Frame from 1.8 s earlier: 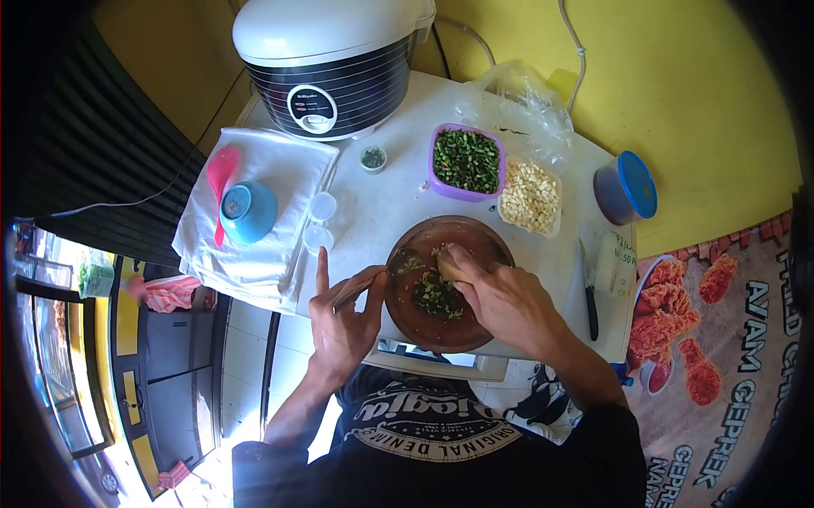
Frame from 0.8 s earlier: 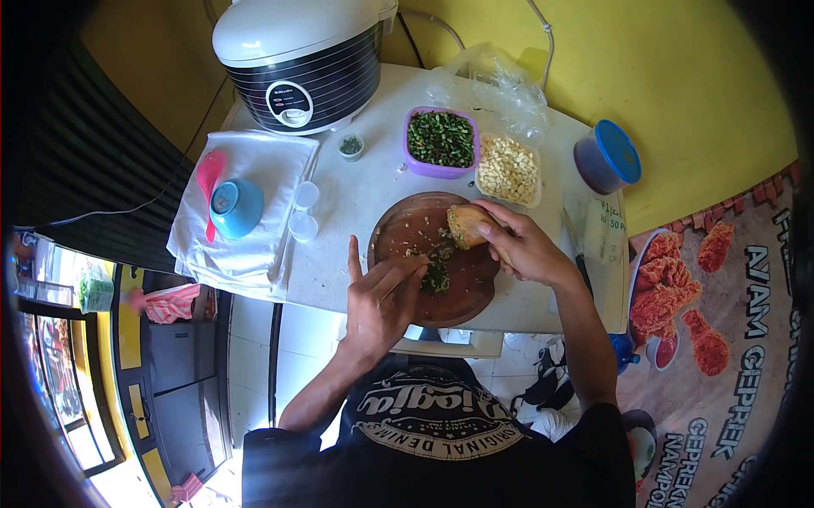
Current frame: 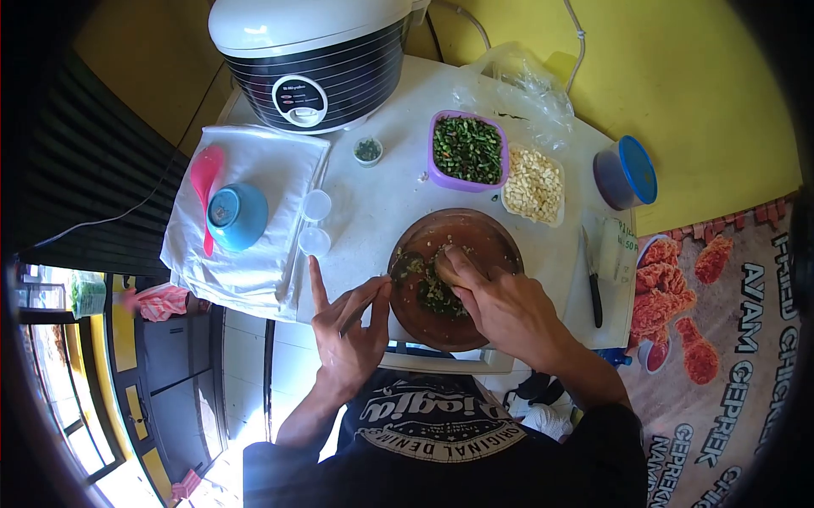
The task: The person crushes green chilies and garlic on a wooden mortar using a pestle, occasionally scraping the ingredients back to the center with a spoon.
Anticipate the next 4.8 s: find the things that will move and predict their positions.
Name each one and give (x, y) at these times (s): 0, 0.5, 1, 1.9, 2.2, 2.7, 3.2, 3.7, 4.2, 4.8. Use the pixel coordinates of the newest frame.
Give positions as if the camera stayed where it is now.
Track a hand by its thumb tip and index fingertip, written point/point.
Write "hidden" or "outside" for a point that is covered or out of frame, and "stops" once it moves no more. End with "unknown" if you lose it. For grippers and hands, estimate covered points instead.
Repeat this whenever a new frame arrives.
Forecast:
wooden pestle: (454, 268) (454, 259) (497, 248) (459, 251) (491, 294) (455, 256) (484, 246) (504, 275) (459, 264) (476, 296)
metal spoon: (378, 290) (378, 292) (409, 289) (380, 286) (378, 293) (372, 288) (381, 289) (372, 291) (374, 284) (372, 300)
left hand: (382, 289)/(386, 281) (383, 291)/(386, 282) (417, 289)/(420, 275) (388, 284)/(388, 278) (385, 290)/(386, 285) (382, 283)/(382, 283) (389, 286)/(390, 283) (379, 288)/(380, 284) (380, 279)/(383, 277) (379, 297)/(380, 296)
right hand: (463, 295)/(459, 250) (461, 279)/(460, 236) (509, 251)/(499, 225) (467, 264)/(460, 225) (495, 315)/(492, 272) (461, 279)/(459, 235) (488, 248)/(477, 226) (516, 284)/(509, 253) (467, 290)/(462, 249) (488, 327)/(470, 284)

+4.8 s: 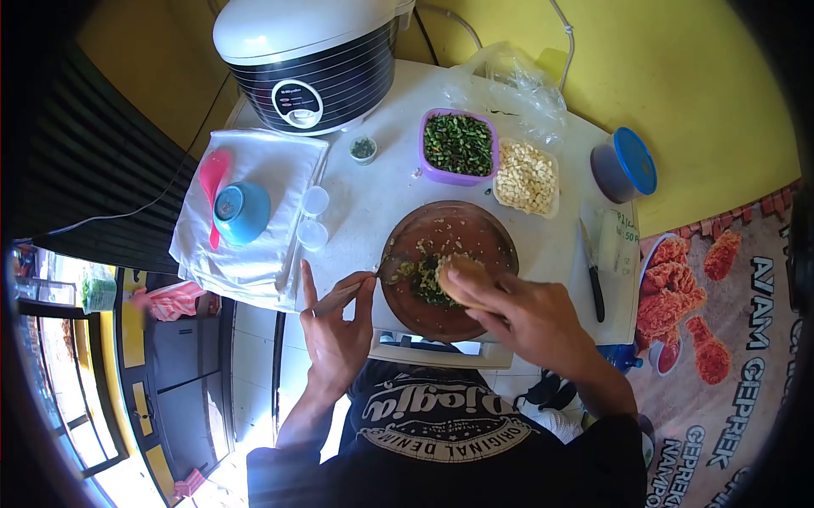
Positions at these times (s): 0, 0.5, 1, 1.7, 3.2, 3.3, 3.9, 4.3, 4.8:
wooden pestle: (463, 281) (469, 267) (485, 278) (432, 288) (480, 287) (485, 285) (444, 286) (438, 278) (452, 268)
metal spoon: (362, 286) (389, 290) (398, 301) (366, 285) (361, 282) (379, 285) (369, 277) stops
left hand: (369, 282)/(371, 282) (392, 290)/(393, 286) (405, 298)/(408, 288) (371, 284)/(375, 276) (366, 283)/(368, 276) (381, 285)/(382, 275) (373, 280)/(375, 270) (374, 272)/(375, 264) (376, 279)/(380, 273)
right hand: (477, 313)/(455, 268) (483, 298)/(464, 257) (499, 292)/(493, 250) (445, 314)/(434, 272) (487, 299)/(486, 255) (497, 295)/(492, 260) (454, 313)/(441, 267) (451, 306)/(439, 266) (465, 283)/(455, 240)

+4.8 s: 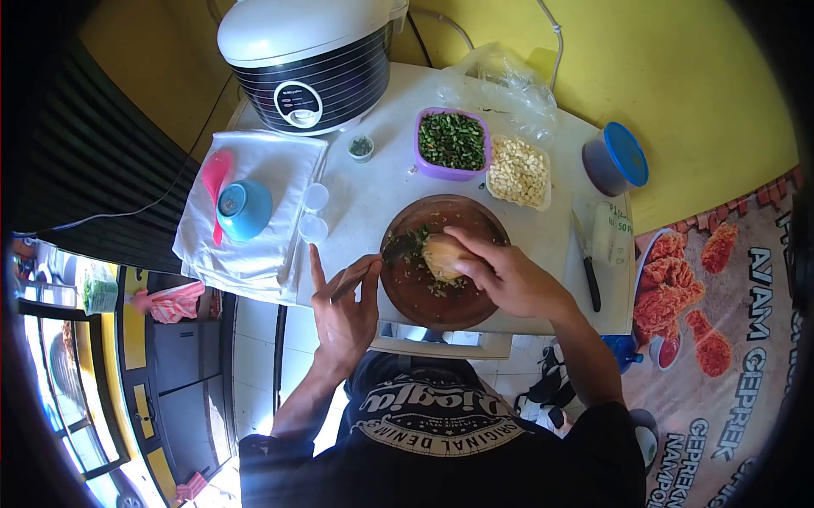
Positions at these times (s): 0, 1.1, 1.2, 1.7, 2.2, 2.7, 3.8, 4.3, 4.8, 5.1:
wooden pestle: (448, 257) (444, 284) (437, 283) (432, 273) (490, 258) (500, 248) (429, 258) (440, 276) (458, 270) (484, 272)
metal spoon: (371, 265) (383, 288) (376, 283) (367, 272) (379, 279) (406, 290) (363, 271) (357, 283) (360, 293) (404, 296)
left hand: (374, 268)/(378, 263) (389, 287)/(391, 278) (383, 283)/(384, 274) (372, 272)/(372, 262) (386, 281)/(387, 273) (408, 291)/(409, 280) (370, 265)/(371, 262) (365, 274)/(366, 274) (366, 289)/(366, 284) (409, 299)/(410, 290)
right hand: (460, 270)/(450, 230) (457, 305)/(437, 266) (450, 307)/(432, 270) (441, 296)/(431, 258) (502, 265)/(493, 239) (510, 254)/(508, 228) (437, 278)/(431, 244) (451, 306)/(437, 263) (462, 300)/(460, 255) (495, 283)/(494, 251)

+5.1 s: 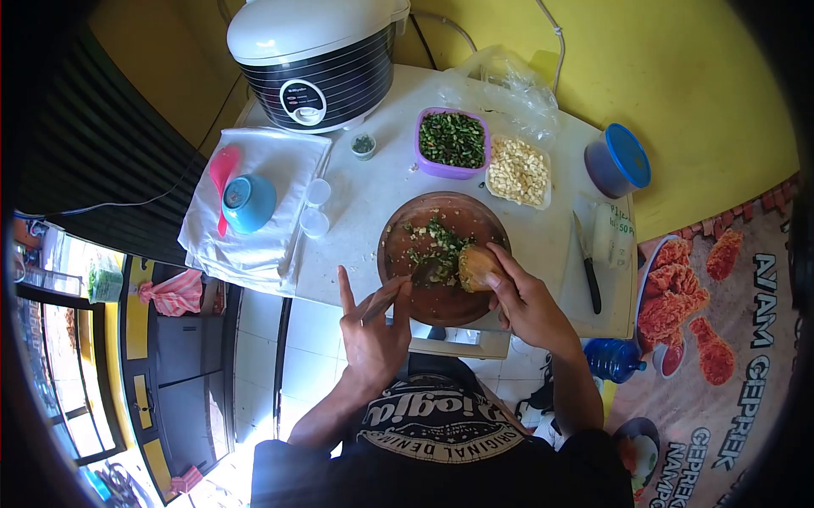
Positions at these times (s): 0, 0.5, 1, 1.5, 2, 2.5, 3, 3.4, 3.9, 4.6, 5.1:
wooden pestle: (481, 268) (484, 271) (436, 267) (429, 259) (477, 271) (448, 289) (452, 265) (494, 259) (475, 268) (430, 253) (434, 249)
metal spoon: (399, 288) (406, 287) (362, 259) (360, 258) (365, 261) (365, 267) (366, 269) (384, 267) (398, 282) (371, 255) (370, 258)
left hand: (404, 292)/(405, 283) (410, 287)/(412, 274) (365, 258)/(369, 249) (365, 261)/(368, 253) (368, 263)/(372, 253) (373, 264)/(373, 262) (369, 268)/(373, 261) (390, 268)/(393, 258) (404, 285)/(407, 274) (375, 258)/(377, 249) (374, 261)/(376, 253)
right hand: (491, 279)/(492, 248) (497, 276)/(491, 251) (446, 290)/(438, 250) (439, 290)/(435, 254) (485, 285)/(481, 251) (458, 319)/(449, 274) (461, 290)/(459, 245) (504, 270)/(506, 237) (490, 277)/(482, 245) (443, 288)/(436, 245) (440, 271)/(437, 239)

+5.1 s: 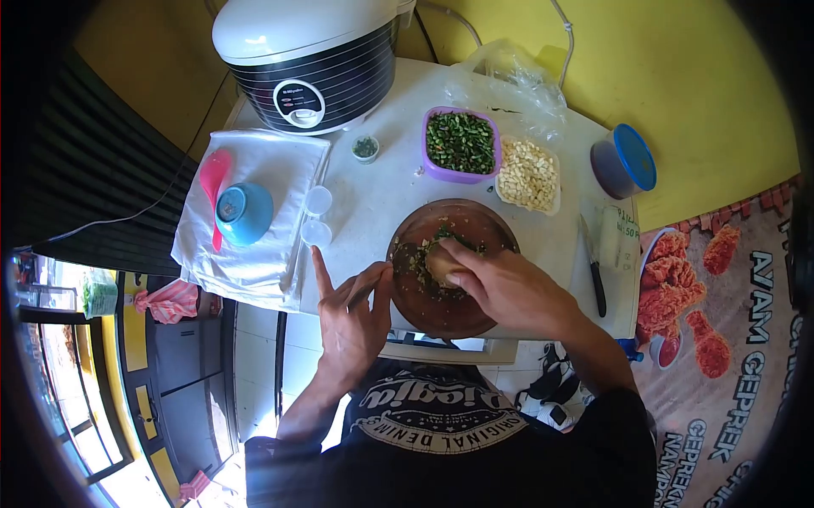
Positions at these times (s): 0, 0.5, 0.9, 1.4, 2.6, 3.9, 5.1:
wooden pestle: (446, 264) (456, 286) (467, 266) (504, 265) (451, 265) (504, 265) (441, 257)
metal spoon: (380, 276) (380, 293) (381, 285) (378, 270) (380, 276) (415, 280) (381, 273)
left hand: (385, 278)/(386, 270) (386, 293)/(387, 285) (386, 284)/(388, 278) (382, 270)/(381, 261) (384, 275)/(385, 267) (420, 285)/(423, 273) (383, 281)/(385, 270)
right hand: (454, 287)/(449, 253) (463, 314)/(458, 270) (472, 297)/(465, 251) (514, 280)/(512, 243) (461, 289)/(452, 247) (518, 270)/(508, 243) (451, 280)/(445, 242)

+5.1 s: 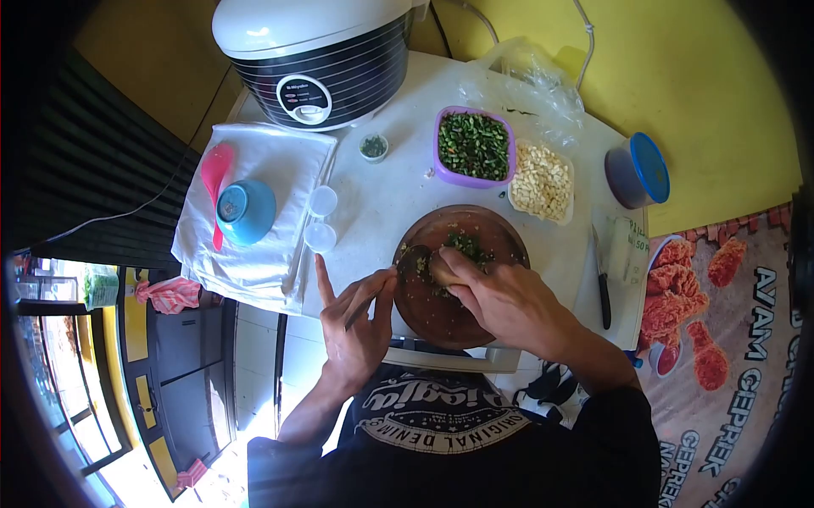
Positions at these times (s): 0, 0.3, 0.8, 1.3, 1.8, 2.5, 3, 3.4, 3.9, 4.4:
wooden pestle: (449, 268) (461, 271) (482, 287) (442, 272) (450, 263) (506, 293) (460, 280) (456, 275) (477, 267) (500, 274)
metal spoon: (387, 282) (393, 284) (390, 289) (377, 285) (374, 281) (378, 288) (390, 283) (390, 275) (380, 280) (428, 288)
left hand: (389, 290)/(391, 280) (398, 286)/(400, 274) (392, 291)/(397, 278) (381, 280)/(382, 270) (376, 284)/(381, 279) (383, 288)/(385, 280) (392, 284)/(396, 274) (391, 274)/(395, 268) (387, 277)/(389, 267) (432, 291)/(437, 277)
right hand: (459, 292)/(454, 251) (468, 292)/(465, 252) (492, 294)/(482, 265) (451, 296)/(448, 256) (461, 274)/(452, 236) (516, 310)/(515, 266) (465, 304)/(462, 260) (462, 301)/(456, 260) (493, 269)/(476, 236) (516, 279)/(501, 252)

